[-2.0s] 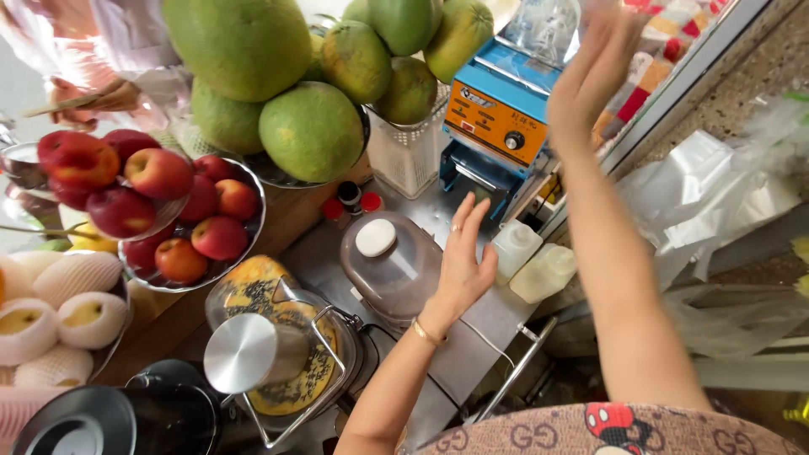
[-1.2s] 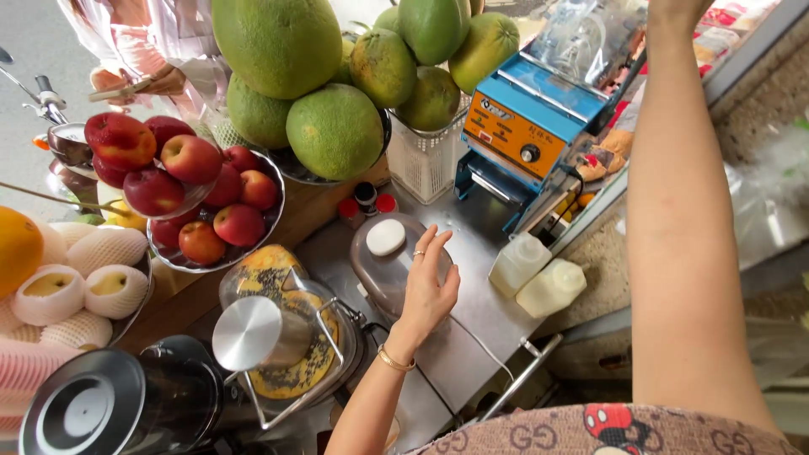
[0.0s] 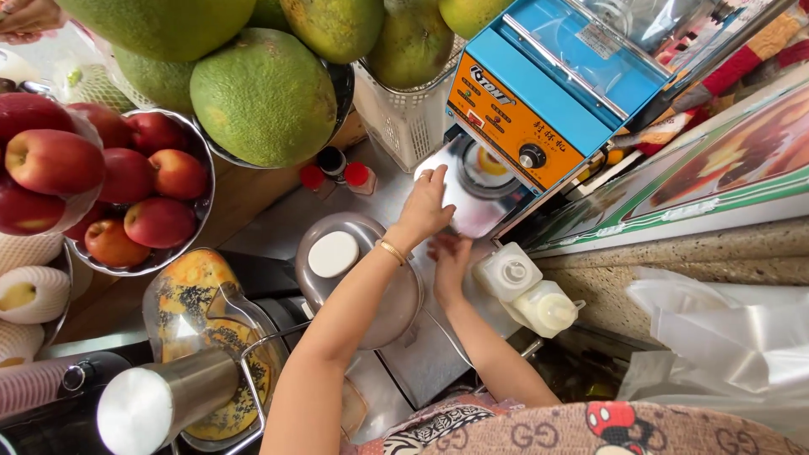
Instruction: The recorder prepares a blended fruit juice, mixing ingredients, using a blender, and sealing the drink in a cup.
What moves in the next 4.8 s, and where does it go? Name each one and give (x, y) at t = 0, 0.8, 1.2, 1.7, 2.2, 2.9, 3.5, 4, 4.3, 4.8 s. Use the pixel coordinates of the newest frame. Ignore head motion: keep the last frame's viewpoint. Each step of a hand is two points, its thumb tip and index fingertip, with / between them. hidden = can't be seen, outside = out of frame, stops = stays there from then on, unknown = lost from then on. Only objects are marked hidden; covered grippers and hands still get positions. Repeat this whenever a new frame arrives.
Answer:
sealed cup of green smoothie with peach-print lid: (489, 164) (448, 214) (410, 430) outside outside outside outside outside outside outside
cup sealer sliding metal tray: (470, 196) (477, 171) (477, 171) (477, 171) hidden hidden hidden hidden hidden hidden
left hand: (454, 210)/(444, 165) (476, 243)/(457, 173) (437, 448)/(415, 377) outside outside outside outside outside outside outside
right hand: (440, 242)/(454, 230) (404, 253)/(402, 246) (486, 308)/(496, 294) outside/(771, 433) outside/(611, 428) outside outside outside outside outside

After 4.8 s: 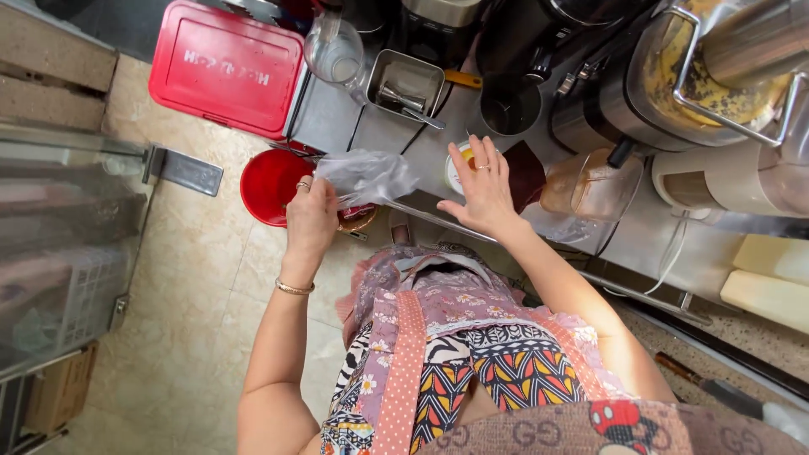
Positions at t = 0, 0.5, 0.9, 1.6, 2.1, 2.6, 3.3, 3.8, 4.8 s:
sealed cup of green smoothie with peach-print lid: (465, 164) (473, 175) (502, 178) (432, 127) stops
clear plastic carrier bag: (367, 177) (405, 205) (459, 185) (404, 126) (412, 134) stops
left hand: (333, 197)/(331, 193) (368, 229)/(372, 189) (444, 213)/(433, 149) (368, 125)/(370, 84) outside outside outside outside (427, 105)/(415, 54)
right hand: (442, 207)/(452, 148) (465, 186)/(477, 144) (536, 164)/(556, 123) (421, 153)/(424, 107) (383, 44)/(367, 2) outside outside outside (499, 56)/(501, 41)

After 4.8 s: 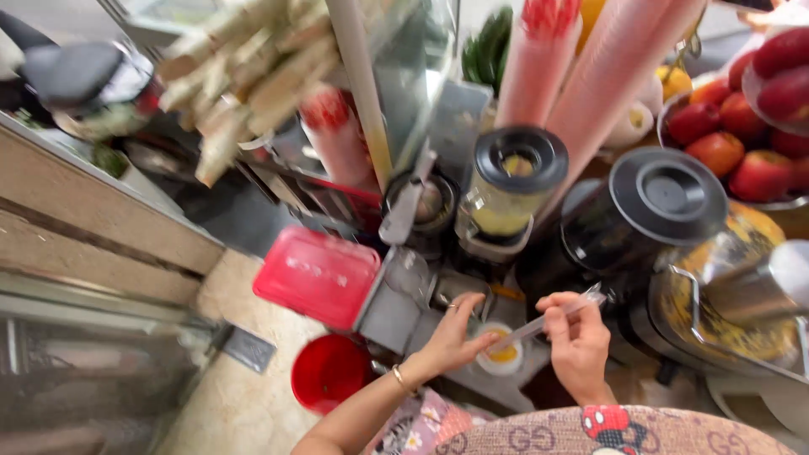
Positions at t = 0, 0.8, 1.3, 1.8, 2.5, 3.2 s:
sealed cup of green smoothie with peach-print lid: (499, 350) (499, 350) (492, 343) (517, 348) outside outside
clear plastic carrier bag: (483, 346) (455, 348) (476, 346) (503, 346) outside outside
wrapped drinking straw: (544, 321) (491, 391) (472, 369) hidden hidden hidden
left hand: (490, 333)/(480, 295) (442, 363)/(441, 350) (464, 349)/(470, 327) (498, 350)/(496, 339) outside outside
right hand: (546, 310)/(547, 300) (493, 406)/(502, 395) (524, 349)/(522, 354) (549, 369)/(555, 339) outside outside

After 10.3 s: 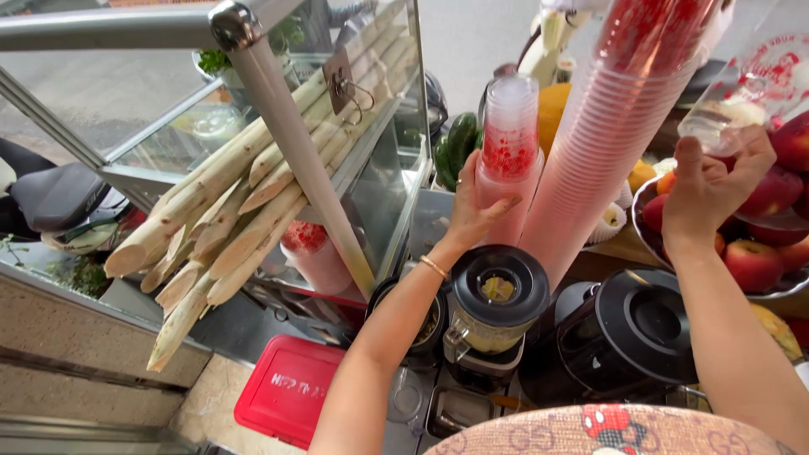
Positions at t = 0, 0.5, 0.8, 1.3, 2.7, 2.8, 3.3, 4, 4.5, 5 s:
right hand: (682, 157)/(729, 144) (692, 142)/(741, 130) (686, 148)/(742, 128) (685, 154)/(737, 135) unknown

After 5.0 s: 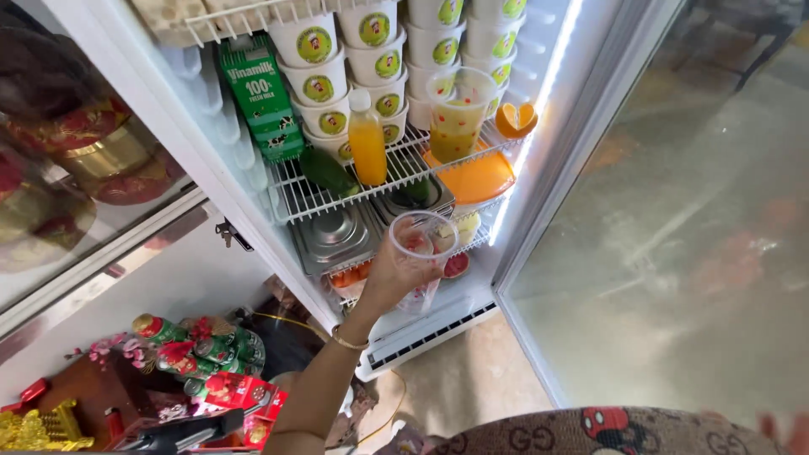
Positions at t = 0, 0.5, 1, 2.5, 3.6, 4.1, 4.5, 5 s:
clear plastic cup with red print: (421, 257) (395, 228) (414, 190) (411, 208) (422, 180) (413, 204) (395, 198) (403, 204)
printed plastic cup of yellow juice: (458, 114) (458, 114) (452, 105) (418, 146) (437, 101) stops
left hand: (440, 272)/(412, 221) (410, 246)/(388, 195) (432, 202)/(400, 164) (426, 217)/(400, 178) (436, 204)/(411, 144) (432, 230)/(398, 169) (412, 223)/(385, 159) (417, 239)/(395, 170)
right hand: (615, 389)/(670, 358) (457, 133)/(508, 61) (444, 129)/(477, 66) (426, 172)/(430, 110) unknown

